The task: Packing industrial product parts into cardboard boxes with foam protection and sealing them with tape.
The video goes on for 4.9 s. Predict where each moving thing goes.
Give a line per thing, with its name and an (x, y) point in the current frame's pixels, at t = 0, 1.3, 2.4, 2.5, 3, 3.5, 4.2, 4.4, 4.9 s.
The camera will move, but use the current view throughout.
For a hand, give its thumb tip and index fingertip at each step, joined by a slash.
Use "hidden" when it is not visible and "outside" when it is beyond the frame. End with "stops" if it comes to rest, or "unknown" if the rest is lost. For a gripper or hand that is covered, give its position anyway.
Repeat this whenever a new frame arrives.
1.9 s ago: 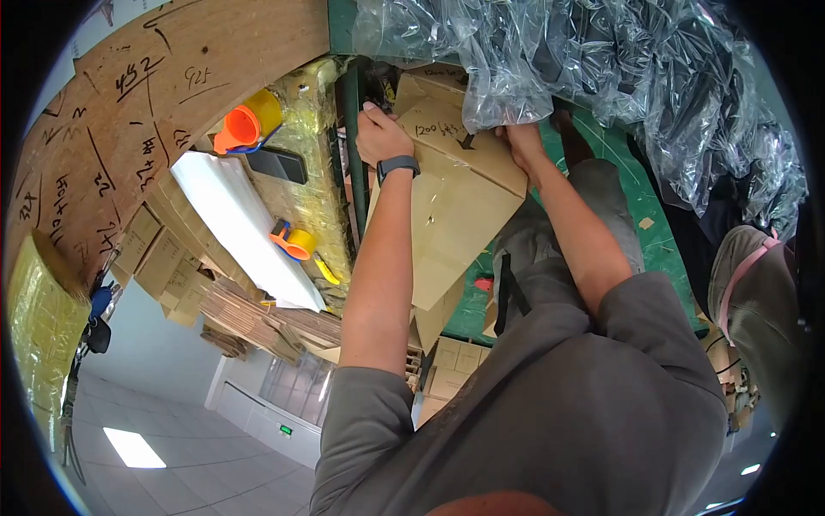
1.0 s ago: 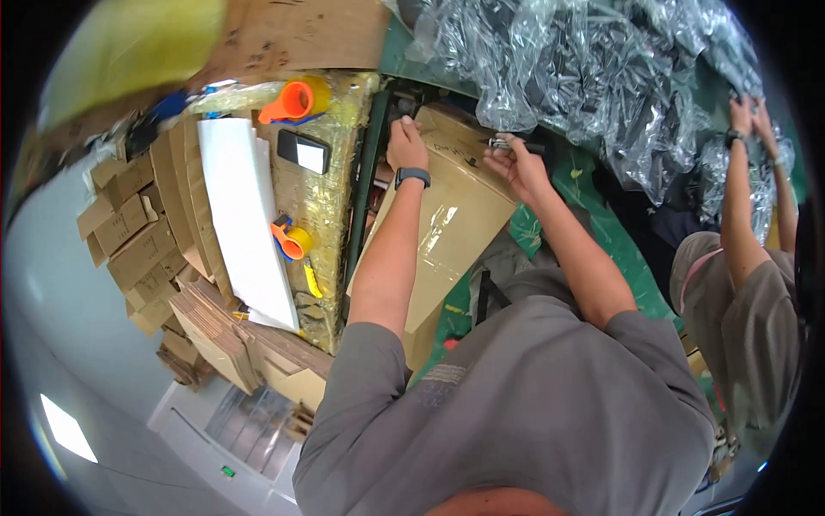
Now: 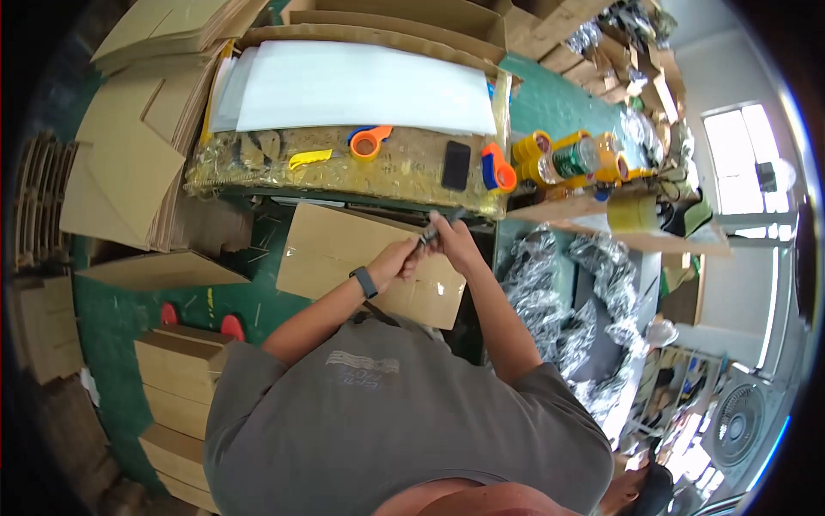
sealed cardboard box: (367, 262) (319, 337) (183, 431) (173, 417) (181, 415) (168, 423) (177, 416) stops
left hand: (413, 233)/(416, 256) (259, 377)/(261, 384) (215, 452)/(230, 446) (204, 437)/(220, 430) (213, 430)/(222, 429) (201, 446)/(209, 458) (210, 453)/(205, 460) (207, 450)/(196, 456) (213, 458)/(207, 455)
right hand: (434, 215)/(429, 231) (386, 274)/(396, 276) (148, 441)/(144, 428) (157, 426)/(154, 414) (175, 385)/(174, 376) (174, 396)/(177, 384) (156, 420)/(160, 400) (153, 416)/(153, 398) (229, 409)/(232, 394)

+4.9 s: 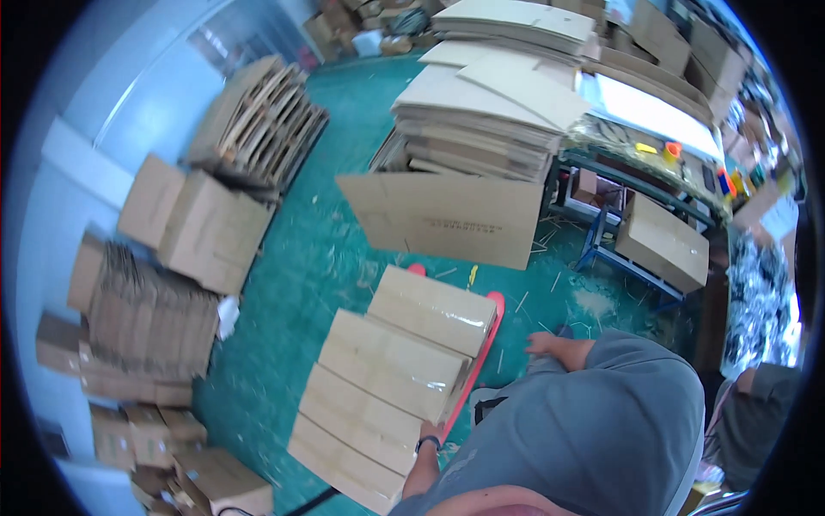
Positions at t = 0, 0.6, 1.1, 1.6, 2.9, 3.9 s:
folding cardboard carton: (516, 18) (516, 18) (516, 18) (530, 27) (653, 117) (698, 247)
left hand: (446, 419)/(427, 419) (587, 289)/(575, 282) (606, 115)/(597, 100) (580, 54)/(570, 36) (717, 206)/(719, 195) (677, 237)/(662, 233)
right hand: (522, 351)/(527, 340) (645, 325)/(645, 332) (659, 389)/(659, 389) (665, 335)/(661, 342) (679, 164)/(676, 141) (747, 239)/(740, 233)

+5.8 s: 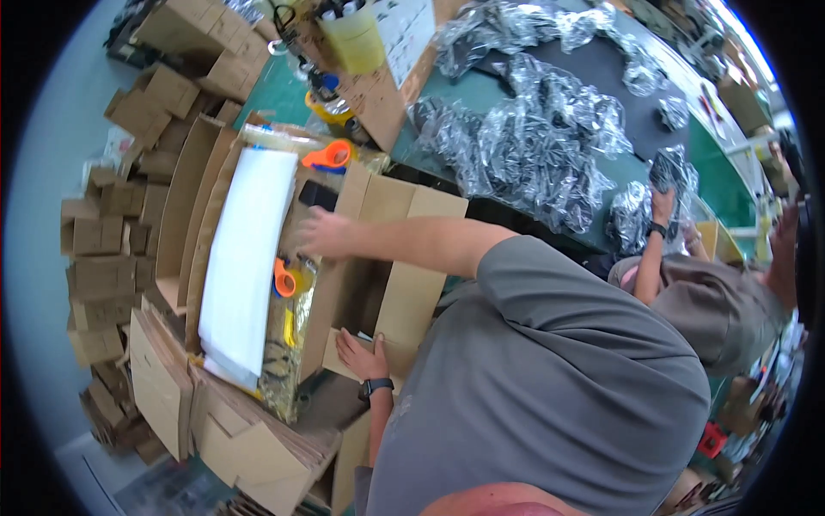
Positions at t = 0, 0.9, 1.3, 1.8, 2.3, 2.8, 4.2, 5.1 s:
folding cardboard carton: (380, 277) (392, 281) (393, 287) (395, 286) (396, 280) (391, 286) (405, 266) (403, 283)
orange and blue tape dispenser: (329, 157) (340, 146) (318, 218) (322, 251) (434, 331) (460, 313) (333, 368) (389, 174)
left hand: (379, 336)/(347, 330) (380, 303)/(345, 299) (381, 298)/(334, 283) (382, 294)/(337, 278) (379, 292)/(335, 277) (384, 301)/(363, 298) (351, 360)/(353, 368) (377, 256)/(353, 281)
right hand: (316, 256)/(305, 250) (351, 164)/(347, 149) (314, 217)/(313, 196) (314, 253)/(321, 242) (458, 332)/(456, 311) (459, 303)/(449, 284) (371, 344)/(355, 344) (432, 169)/(414, 175)

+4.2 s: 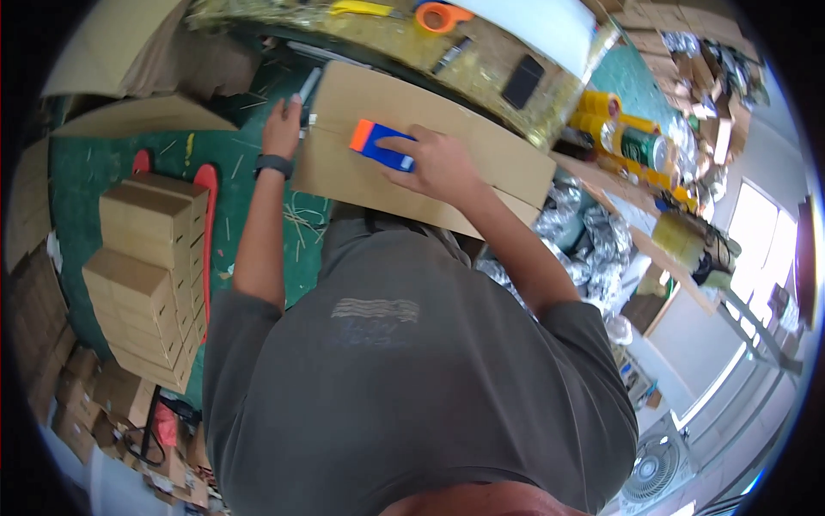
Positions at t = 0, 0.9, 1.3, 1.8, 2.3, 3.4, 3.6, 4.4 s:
folding cardboard carton: (423, 152) (448, 169) (441, 159) (442, 162) (431, 152) (436, 169) (452, 169) (448, 153)
orange and blue tape dispenser: (384, 146) (550, 212) (520, 193) (552, 120) (554, 104) stops
white foam sheet: (541, 23) (541, 23) (541, 23) (541, 23) (541, 23) (541, 23) (541, 23) outside
left hand: (308, 103)/(285, 100) (469, 150)/(445, 121) (457, 145)/(435, 115) (452, 156)/(430, 126) (297, 98)/(261, 99) (309, 115)/(313, 111) (349, 101)/(338, 85) (482, 4)/outside
right hand: (391, 172)/(384, 145) (557, 232)/(555, 215) (526, 207)/(524, 194) (548, 140)/(551, 130) (519, 182)/(522, 182) (509, 222)/(504, 210) (521, 222)/(517, 211) (393, 332)/(395, 329)

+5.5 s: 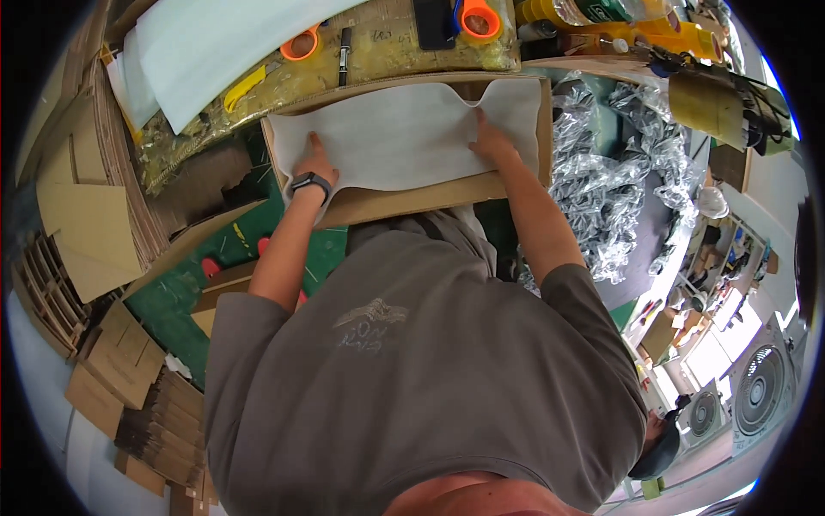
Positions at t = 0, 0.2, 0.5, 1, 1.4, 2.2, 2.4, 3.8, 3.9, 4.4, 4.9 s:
folding cardboard carton: (406, 151) (406, 151) (406, 151) (406, 151) (406, 151) (406, 151) (406, 151) (396, 128) (384, 123) (436, 139) (436, 139)
white foam sheet: (402, 139) (396, 136) (393, 130) (433, 131) stops
black saddle in plastic bag: hidden hidden hidden hidden (630, 173) (615, 151) (617, 159) (331, 149) (330, 142) stops
left hand: (337, 168)/(312, 129) (333, 164)/(314, 128) (344, 159)/(325, 129) (397, 142)/(390, 107) (477, 146)/(474, 106) (519, 186)/(517, 151) (506, 186)/(500, 152) (295, 185)/(266, 179) (295, 184)/(259, 177) (409, 161)/(384, 131) (414, 193)/(387, 169)
right hand: (472, 144)/(481, 108) (462, 141)/(479, 109) (449, 131)/(459, 118) (557, 198)/(559, 197) (578, 180)/(579, 182) (618, 148)/(609, 167) (631, 154)/(617, 155) (355, 157)/(352, 137) (449, 120)/(446, 98) (619, 184)/(607, 194) (613, 176)/(605, 199)

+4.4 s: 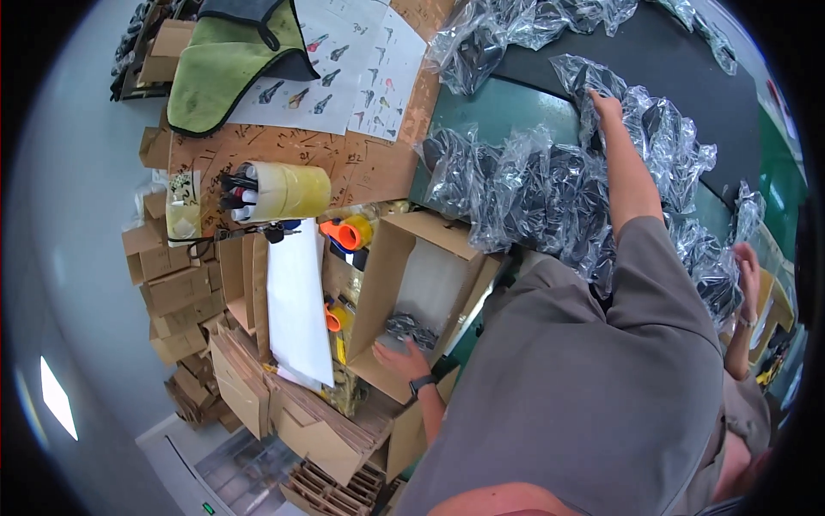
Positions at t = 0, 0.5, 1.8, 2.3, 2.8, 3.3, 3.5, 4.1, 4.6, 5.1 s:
folding cardboard carton: (419, 303) (419, 303) (434, 314) (441, 300) (426, 299) (420, 304) stops
black saddle in plastic bag: (588, 85) (582, 77) (442, 308) (430, 315) stops
black saddle in plastic bag: (445, 165) (445, 165) (445, 165) (445, 165) (443, 169) (451, 158) (451, 156) (445, 148) (421, 272) (437, 282)
left hand: (407, 337)/(375, 342) (422, 353)/(389, 359) (393, 369)/(379, 377) (400, 376)/(387, 385) (401, 371)/(379, 388) (414, 362)/(382, 371) (417, 371)/(385, 383) (400, 315)/(364, 307) (396, 286)/(395, 272) (417, 367)/(403, 364)
right hand: (590, 85)/(606, 100) (576, 92)/(612, 107) (446, 297)/(447, 293) (439, 321)/(445, 300) (436, 154)/(447, 147) (436, 159)/(470, 134) (437, 164)/(465, 135) (440, 152)/(453, 135) (406, 284)/(410, 254) (425, 287)/(430, 287)

